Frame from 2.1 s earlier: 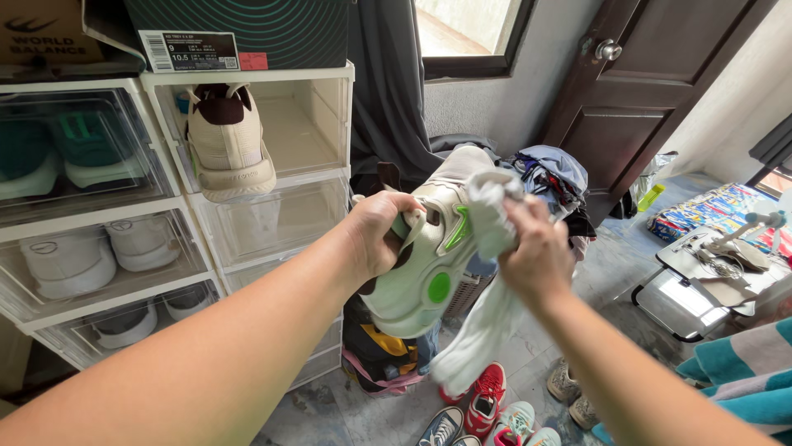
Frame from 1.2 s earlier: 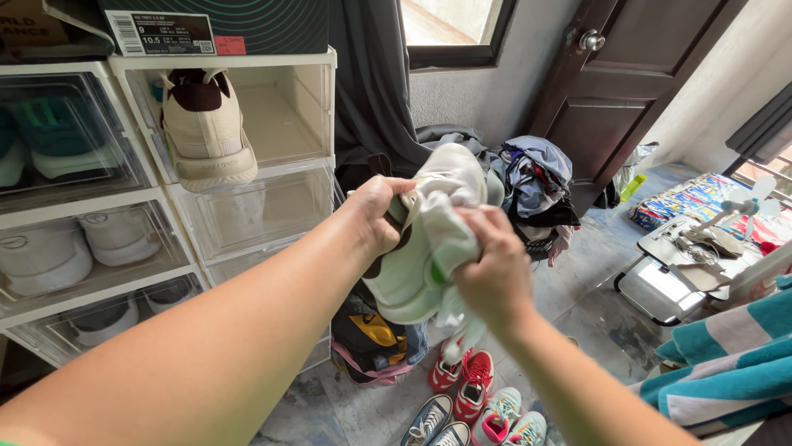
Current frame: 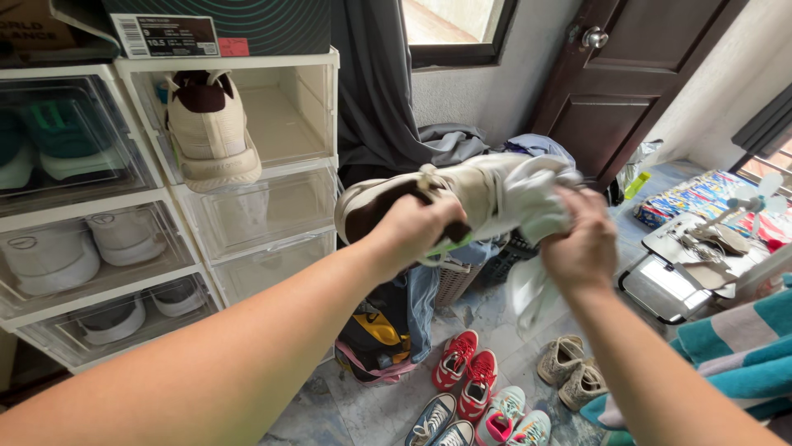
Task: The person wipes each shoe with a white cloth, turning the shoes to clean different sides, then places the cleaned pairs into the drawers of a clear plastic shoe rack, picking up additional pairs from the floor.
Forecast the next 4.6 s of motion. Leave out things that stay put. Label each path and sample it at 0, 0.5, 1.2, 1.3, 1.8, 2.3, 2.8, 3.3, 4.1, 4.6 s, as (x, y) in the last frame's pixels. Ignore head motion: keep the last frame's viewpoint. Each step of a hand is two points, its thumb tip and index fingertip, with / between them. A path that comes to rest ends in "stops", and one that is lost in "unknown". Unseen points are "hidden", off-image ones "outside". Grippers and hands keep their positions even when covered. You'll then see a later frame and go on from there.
cream sneaker with green accents: (452, 201) (423, 197) (424, 227) (427, 230) (456, 293) (427, 244) (429, 233) (432, 251) (452, 257) (467, 230)
white cloth: (535, 217) (489, 227) (486, 264) (511, 271) (427, 243) (503, 277) (487, 243) (493, 245) (536, 260) (532, 271)
left hand: (459, 210)/(463, 227) (462, 247)/(453, 234) (459, 292)/(442, 273) (457, 296)/(440, 278) (454, 345)/(441, 323) (453, 320)/(437, 307) (460, 320)/(453, 297) (473, 325)/(452, 312) (454, 160)/(486, 202) (444, 169)/(471, 183)
right hand: (539, 215)/(547, 186) (504, 227)/(507, 191) (500, 251)/(497, 224) (517, 267)/(519, 241) (456, 250)/(419, 220) (508, 270)/(510, 251) (485, 236)/(479, 215) (504, 239)/(490, 215) (550, 239)/(543, 237) (537, 233)/(526, 233)

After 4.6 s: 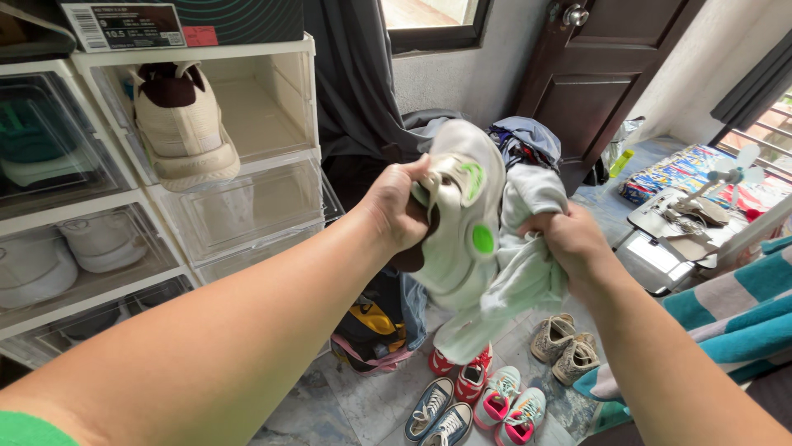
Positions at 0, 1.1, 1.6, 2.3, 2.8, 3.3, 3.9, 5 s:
cream sneaker with green accents: (455, 217) (451, 163) (483, 165) (480, 157) (451, 119) (467, 182) (406, 208) (385, 203)
white cloth: (522, 254) (521, 199) (508, 251) (495, 281) (489, 215) (597, 166) (475, 215) (470, 236)
left hand: (430, 155)/(457, 168) (402, 149)/(427, 154) (424, 156)/(448, 154) (467, 130)/(476, 143) (486, 158)/(491, 176) (460, 244)/(457, 231) (428, 281)/(416, 262) (393, 93)/(420, 143)
right hand: (526, 216)/(515, 216) (503, 241)/(537, 191) (522, 219)/(516, 207) (534, 239)/(506, 233) (496, 260)/(506, 210) (597, 169)/(606, 150) (462, 195)/(446, 169) (473, 214)/(461, 198)

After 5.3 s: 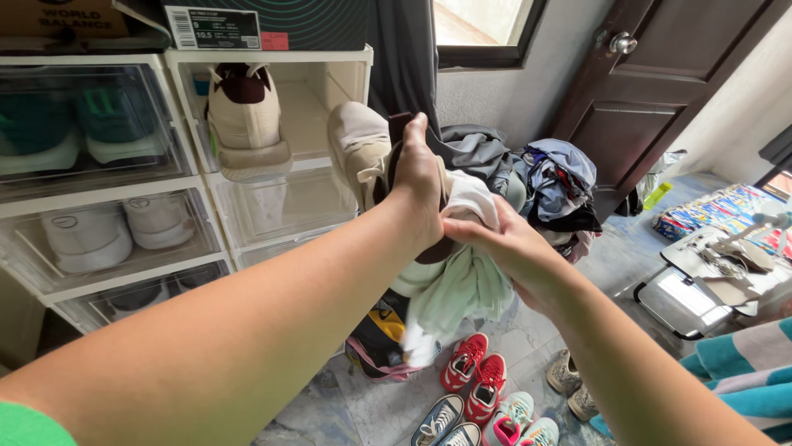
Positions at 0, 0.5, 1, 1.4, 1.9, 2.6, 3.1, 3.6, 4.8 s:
cream sneaker with green accents: (386, 180) (361, 158) (381, 167) (370, 159) (362, 138) (337, 108) (334, 108) (334, 108) (323, 104)
white cloth: (460, 260) (443, 213) (425, 198) (412, 185) (407, 161) (390, 159) (405, 166) (327, 195) (212, 230)
left hand: (417, 112)/(429, 159) (394, 84)/(419, 129) (422, 68)/(425, 121) (413, 71)/(409, 99) (337, 84)/(351, 96) (357, 136)/(363, 157) (374, 106)/(419, 148) (333, 166)/(327, 141) (230, 183)/(215, 177)
right hand: (448, 225)/(455, 196) (393, 254)/(460, 178) (379, 210)/(428, 155) (366, 191)/(415, 140) (370, 164)/(406, 118) (364, 139)/(384, 103) (392, 157)/(388, 138) (377, 152)/(389, 97) (309, 124)/(346, 76)

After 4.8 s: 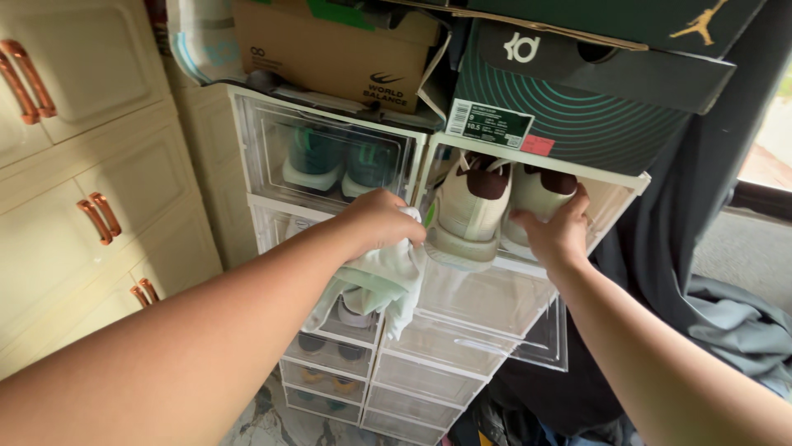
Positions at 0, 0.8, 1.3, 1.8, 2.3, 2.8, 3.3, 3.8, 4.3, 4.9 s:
cream sneaker with green accents: (540, 204) (533, 205) (530, 202) (521, 195) stops
cream sneaker with green accents: (470, 208) (470, 208) (470, 208) (470, 208) (472, 223) (497, 307) (578, 423) outside outside outside
white cloth: (381, 275) (368, 269) (368, 276) (362, 272) (383, 266) (433, 253) (544, 304) (584, 269) (618, 386) (617, 320)
left hand: (416, 243)/(408, 231) (404, 233)/(393, 214) (403, 233)/(391, 209) (400, 234)/(386, 213) (409, 193)/(407, 218) (425, 203)/(436, 220) (571, 304)/(569, 286) (577, 309)/(597, 237) (591, 421)/(659, 358) (569, 341)/(638, 314)
right hand: (514, 215)/(579, 183) (507, 218)/(575, 188) (510, 212)/(559, 175) (482, 212)/(522, 178) (473, 233)/(518, 200) (532, 335)/(594, 288) outside/(662, 413) outside outside outside

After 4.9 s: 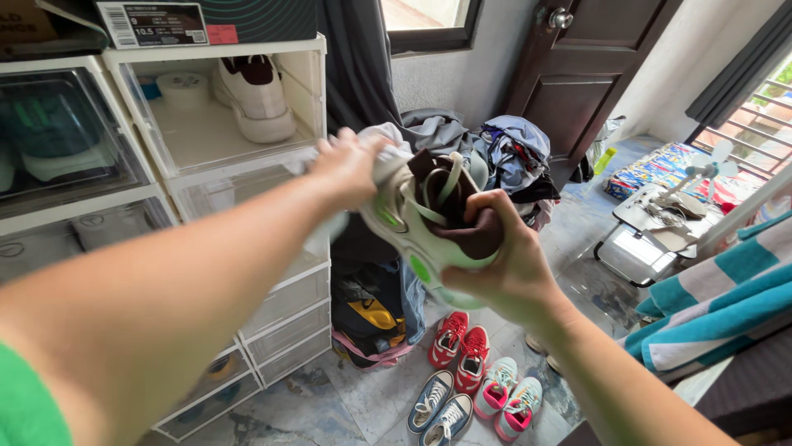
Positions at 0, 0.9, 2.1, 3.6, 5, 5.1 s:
cream sneaker with green accents: (433, 223) (444, 236) (452, 213) (481, 207) (479, 201) (483, 200)
white cloth: (377, 155) (416, 174) (374, 169) (422, 182) (407, 154) (414, 164)
left hand: (360, 188)/(386, 144) (401, 200)/(447, 176) (368, 197)/(397, 161) (451, 192)/(477, 143) (434, 158)/(471, 133) (432, 163)/(471, 137)
right hand: (447, 274)/(465, 217) (464, 294)/(454, 236) (470, 286)/(482, 228) (464, 222)/(508, 186) (468, 242)/(513, 189) (472, 233)/(513, 185)

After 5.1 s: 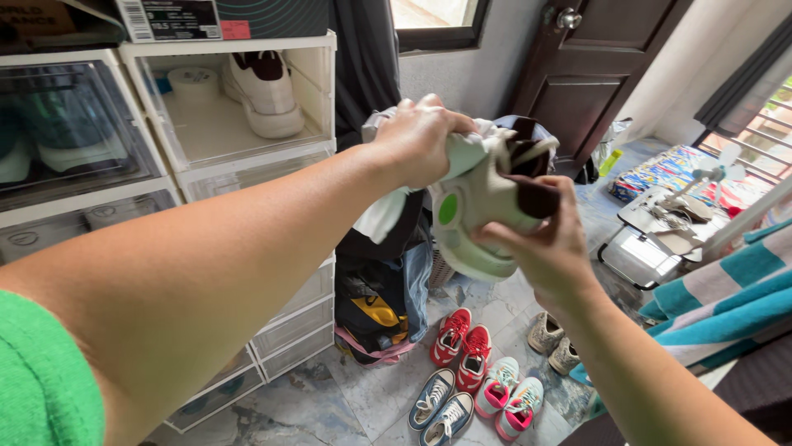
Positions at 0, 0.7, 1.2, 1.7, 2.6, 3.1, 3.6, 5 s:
cream sneaker with green accents: (489, 198) (466, 204) (439, 218) (466, 201) (458, 205) (484, 197) (516, 197) (522, 200)
white cloth: (421, 161) (404, 138) (420, 136) (384, 209) (365, 162) (397, 224) (437, 236) (364, 184)
left hand: (438, 161)/(478, 135) (417, 146)/(454, 128) (417, 146)/(457, 161) (388, 190)/(409, 153) (381, 169)/(403, 138) (415, 195)/(430, 163) (459, 226)/(489, 188) (377, 176)/(395, 127)
right hand: (478, 231)/(519, 184) (468, 259)/(497, 201) (457, 290)/(465, 229) (471, 256)/(502, 200) (463, 257)/(498, 197) (475, 217)/(509, 179) (507, 206)/(532, 180) (601, 206)/(576, 190)

